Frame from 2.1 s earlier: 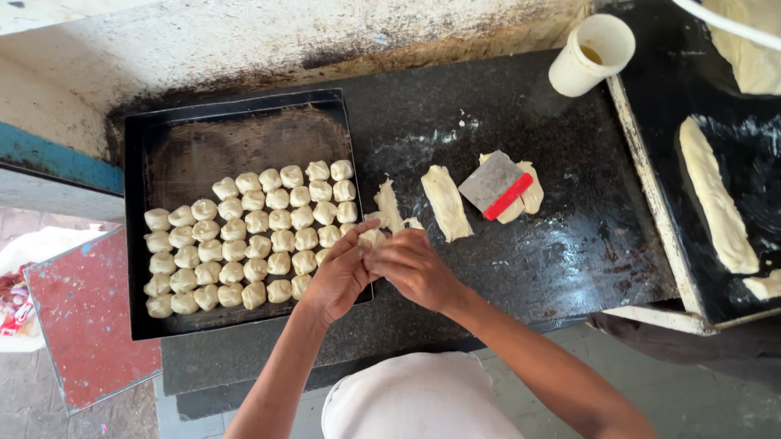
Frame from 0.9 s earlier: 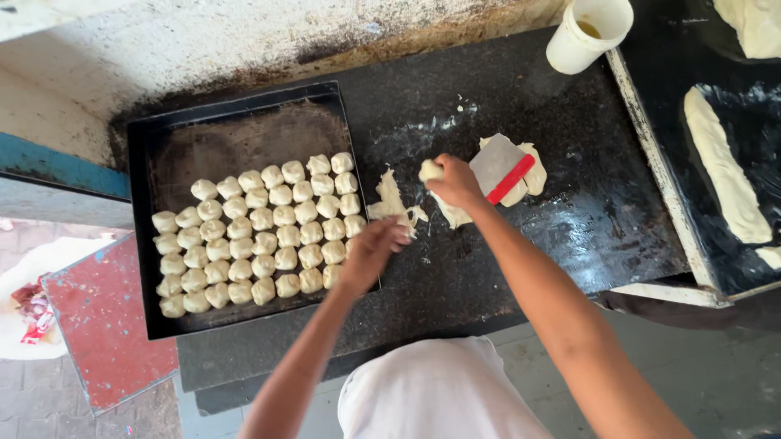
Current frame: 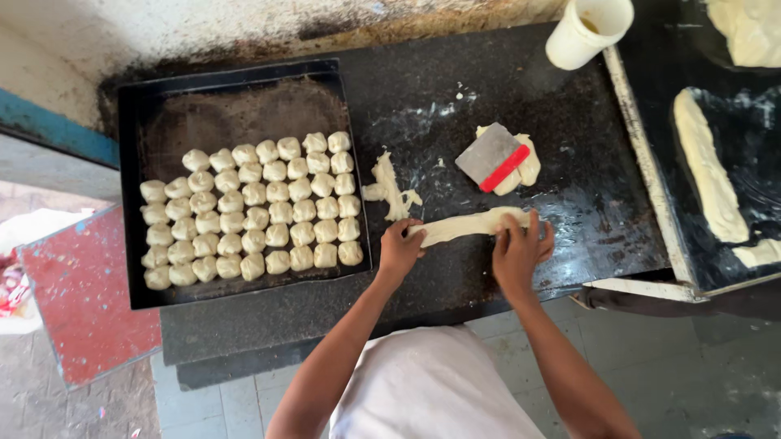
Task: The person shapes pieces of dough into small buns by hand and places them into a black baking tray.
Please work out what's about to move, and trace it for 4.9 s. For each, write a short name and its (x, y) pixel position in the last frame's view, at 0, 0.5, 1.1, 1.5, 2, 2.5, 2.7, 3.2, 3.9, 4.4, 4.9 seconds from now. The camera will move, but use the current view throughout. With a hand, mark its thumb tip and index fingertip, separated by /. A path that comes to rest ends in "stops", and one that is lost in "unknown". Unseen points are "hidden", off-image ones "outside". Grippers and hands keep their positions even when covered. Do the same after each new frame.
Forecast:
dough scraper with red handle: (493, 157) (493, 157) (475, 181) (429, 219) (487, 214) (514, 185) stops
flat dough strip: (467, 224) (449, 227) (447, 229) hidden hidden hidden hidden hidden hidden hidden hidden
small dough piece: hidden hidden hidden (403, 245) (368, 221) (342, 212) (347, 215) (376, 218) (376, 204) (363, 212) hidden
left hand: (422, 236)/(421, 229) (409, 242)/(403, 230) (400, 245)/(397, 234) (398, 251)/(395, 238) (368, 236)/(365, 215) (340, 219)/(334, 202) (346, 225)/(345, 210) (374, 220)/(376, 197) (374, 216)/(363, 196) (362, 218)/(370, 194) (227, 169)/(224, 149)
right hand: (492, 234)/(501, 220) (451, 203)/(458, 193) (475, 177)/(486, 158) (430, 201)/(437, 186) (492, 188)/(500, 177) (392, 232)/(391, 225) (392, 267)/(391, 264) (388, 230)/(382, 212) (389, 211)/(373, 201) (371, 230)/(361, 212) (451, 191)/(433, 195)

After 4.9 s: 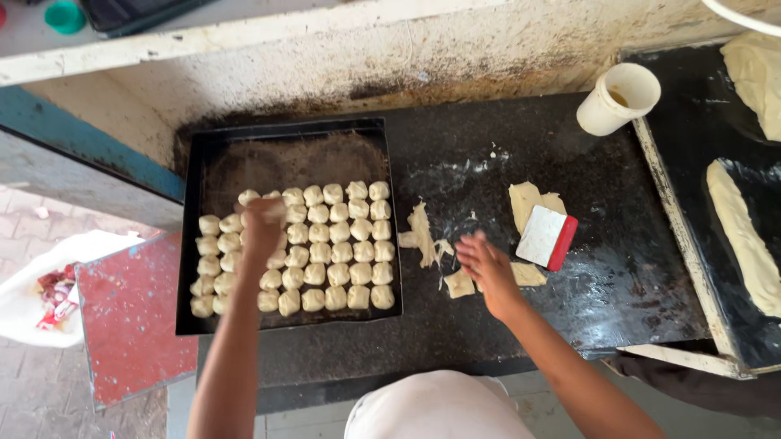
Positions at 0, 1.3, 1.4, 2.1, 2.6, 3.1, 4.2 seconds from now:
small dough piece: (459, 284) (382, 263) (397, 273) (409, 254) (381, 233) (386, 244) (203, 206)
left hand: (274, 202)/(274, 184) (382, 257)/(384, 247) (394, 265)/(395, 252) (404, 268)/(416, 253) (384, 247)/(381, 236) (376, 256)/(381, 236) (274, 219)/(256, 189)
right hand: (479, 235)/(460, 237) (414, 302)/(406, 288) (410, 282)/(404, 268) (418, 261)/(411, 236) (436, 287)/(440, 260) (404, 277)/(388, 269) (477, 292)/(479, 276)

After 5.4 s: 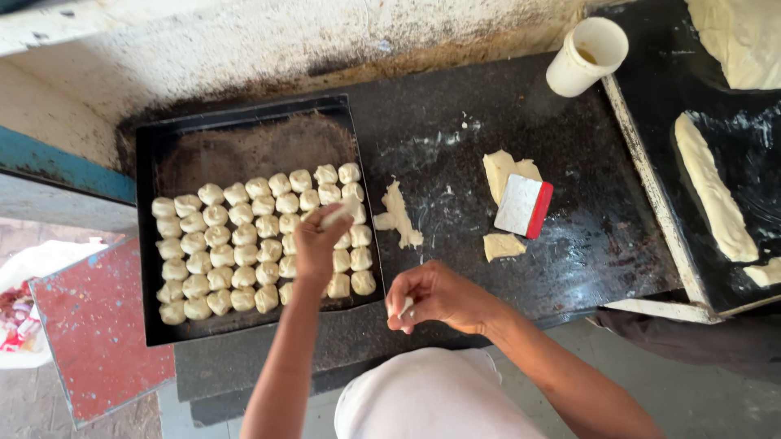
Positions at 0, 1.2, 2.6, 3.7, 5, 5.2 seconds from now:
small dough piece: (342, 212) (328, 214) (343, 158) stops
left hand: (354, 223)/(352, 208) (313, 228)/(314, 208) (372, 240)/(372, 229) (376, 246)/(377, 228) (355, 233)/(358, 214) (364, 237)/(374, 218)
right hand: (399, 294)/(396, 281) (353, 244)/(335, 230) (413, 232)/(418, 219) (408, 286)/(401, 279) (389, 250)/(369, 241) (375, 244)/(370, 233)

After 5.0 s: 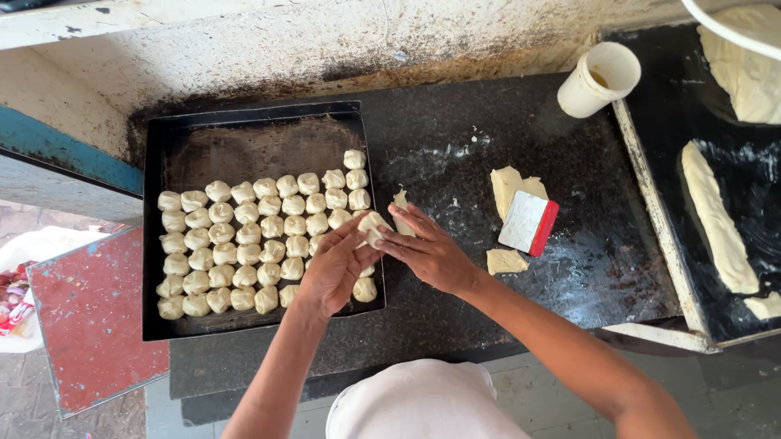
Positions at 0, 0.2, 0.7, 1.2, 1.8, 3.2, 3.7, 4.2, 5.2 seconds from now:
small dough piece: (505, 261) (505, 261) (505, 261) (505, 261) (505, 261) (493, 251) (390, 253) (393, 250) (387, 235)
small dough bun: (372, 228) (377, 241) (359, 227) (363, 231) (383, 259) (341, 159) stops
left hand: (361, 233)/(366, 214) (370, 238)/(381, 220) (355, 231)/(353, 205) (361, 237)/(358, 216) (377, 260)/(389, 237) (382, 274)/(386, 258) (385, 257)/(383, 246) (387, 256)/(388, 239) (383, 237)/(382, 231)
right hand: (394, 253)/(375, 243) (381, 246)/(377, 234) (425, 235)/(423, 228) (422, 267)/(418, 250) (386, 262)/(377, 246) (493, 257)/(487, 243) (415, 267)/(390, 257) (409, 263)/(397, 244) (433, 275)/(444, 236)

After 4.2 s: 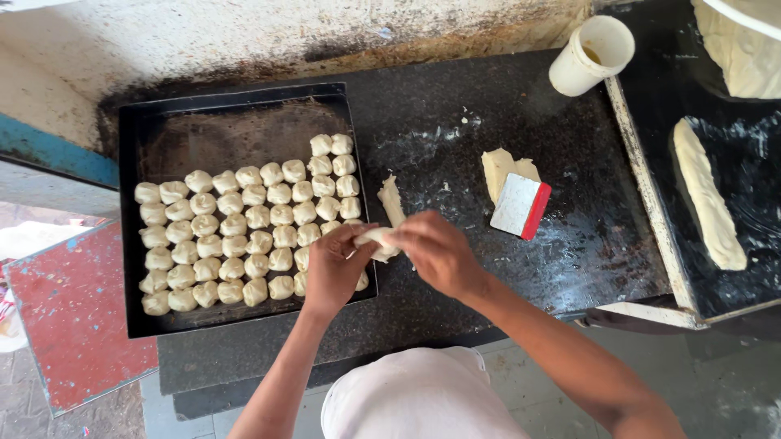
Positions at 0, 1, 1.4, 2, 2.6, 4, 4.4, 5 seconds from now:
dough scraper with red handle: (520, 206) (520, 206) (520, 206) (520, 206) (520, 206) (520, 206) (520, 206) (498, 210)
small dough piece: (378, 238) (372, 223) (377, 230) (364, 215) (373, 228) (295, 147) (286, 142) (300, 150)
left hand: (373, 244)/(374, 226) (369, 224)/(367, 218) (362, 234)/(369, 219) (362, 211)/(362, 207) (368, 232)/(370, 210) (278, 231)/(226, 209) (319, 171)/(315, 153) (328, 231)/(320, 203)
right hand: (395, 250)/(383, 231) (421, 261)/(431, 221) (391, 264)/(388, 246) (384, 282)/(383, 277) (384, 252)/(375, 236) (288, 139)/(281, 107) (437, 200)/(439, 189) (502, 188)/(526, 175)

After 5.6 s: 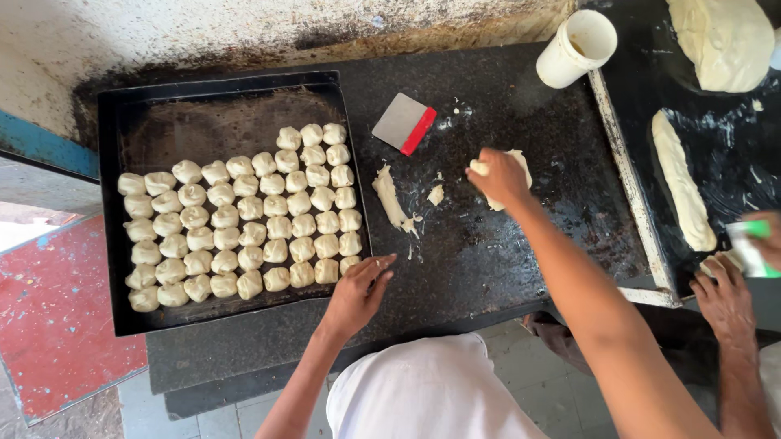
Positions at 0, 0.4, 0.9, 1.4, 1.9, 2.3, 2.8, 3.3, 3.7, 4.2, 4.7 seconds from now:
dough scraper with red handle: (404, 124) (404, 124) (404, 124) (404, 124) (404, 124) (404, 124) (389, 125) (443, 230) (487, 206) (541, 183) (544, 178)
flat dough strip: (488, 180) (463, 246) (480, 249) (519, 239) (549, 219) (534, 214) (537, 196) (560, 198) stops
small dough piece: hidden hidden hidden hidden hidden hidden hidden hidden (410, 251) (429, 239) (425, 209)
left hand: (389, 273)/(393, 256) (440, 267)/(430, 248) (444, 253)/(445, 224) (436, 245)/(438, 225) (423, 249)/(415, 237) (408, 248)/(407, 229) (412, 254)/(409, 236) (410, 254)/(404, 241) (414, 255)/(408, 243) (419, 235)/(423, 235) (421, 221)/(417, 204)
right hand: (465, 171)/(483, 167) (473, 244)/(498, 228) (465, 239)/(472, 221) (456, 239)/(457, 227) (514, 215)/(534, 188) (433, 184)/(423, 174) (400, 136)/(400, 126) (441, 220)/(452, 202) (482, 198)/(495, 185) (486, 197)/(496, 173) (432, 243)/(426, 223)

